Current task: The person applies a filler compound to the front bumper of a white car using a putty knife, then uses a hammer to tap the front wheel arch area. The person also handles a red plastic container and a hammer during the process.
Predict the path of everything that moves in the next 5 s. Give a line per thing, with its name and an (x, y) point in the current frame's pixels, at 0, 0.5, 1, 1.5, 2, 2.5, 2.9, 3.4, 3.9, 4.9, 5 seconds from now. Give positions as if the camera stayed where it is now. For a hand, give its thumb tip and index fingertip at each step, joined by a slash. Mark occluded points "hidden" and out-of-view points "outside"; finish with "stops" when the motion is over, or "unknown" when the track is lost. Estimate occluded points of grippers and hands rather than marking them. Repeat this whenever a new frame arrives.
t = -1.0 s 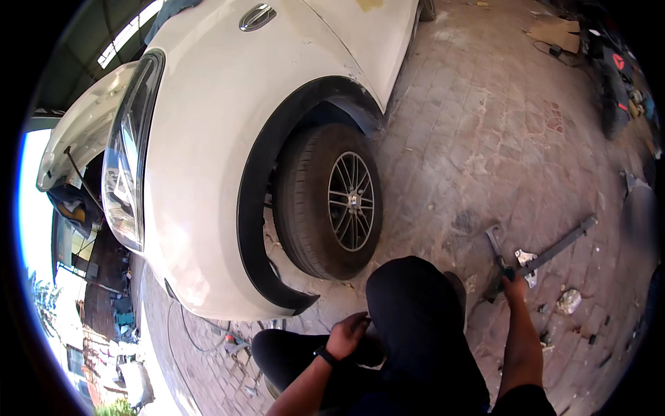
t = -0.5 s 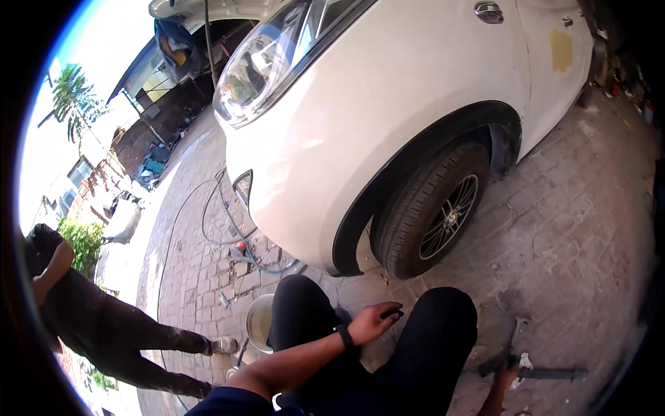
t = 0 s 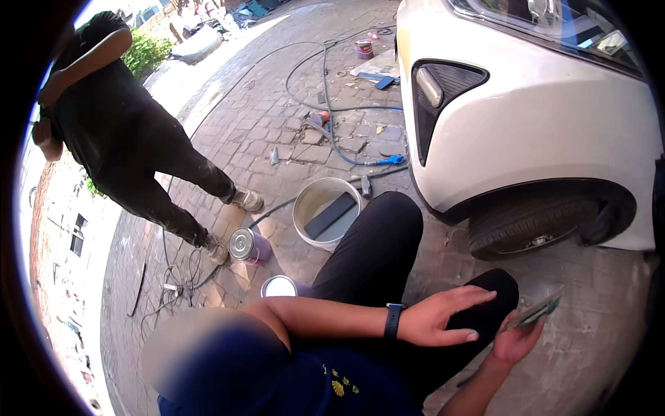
white plastic bucket: (327, 213) (327, 213) (332, 217) (328, 213) (298, 224) (237, 258) (218, 291) stops
teal filler spreader: (542, 311) (504, 264) (490, 255) (486, 253) (485, 245) (474, 235) (466, 234) (447, 232) (419, 228) (376, 220) (370, 224)
grey metal putty scraper: (530, 310) (485, 261) (470, 247) (465, 247) (463, 239) (454, 229) (444, 229) (419, 230) (381, 229) (201, 219) (217, 238)
left hand: (470, 336)/(493, 293) (308, 235)/(311, 225) (324, 255)/(329, 252) (322, 211)/(317, 206) (274, 208)/(277, 221) (212, 257)/(215, 267) (190, 290)/(195, 297) (188, 332)/(187, 333) (356, 231)/(361, 199) (192, 227)/(195, 225) (211, 243)/(212, 248)
right hand: (540, 322)/(539, 302) (508, 273)/(505, 257) (495, 256)/(492, 245) (491, 253)/(489, 242) (489, 244)/(485, 233) (478, 233)/(473, 225) (470, 233)/(464, 226) (449, 230)/(450, 216) (418, 230)/(416, 217) (377, 207)/(376, 198) (372, 212)/(371, 203)

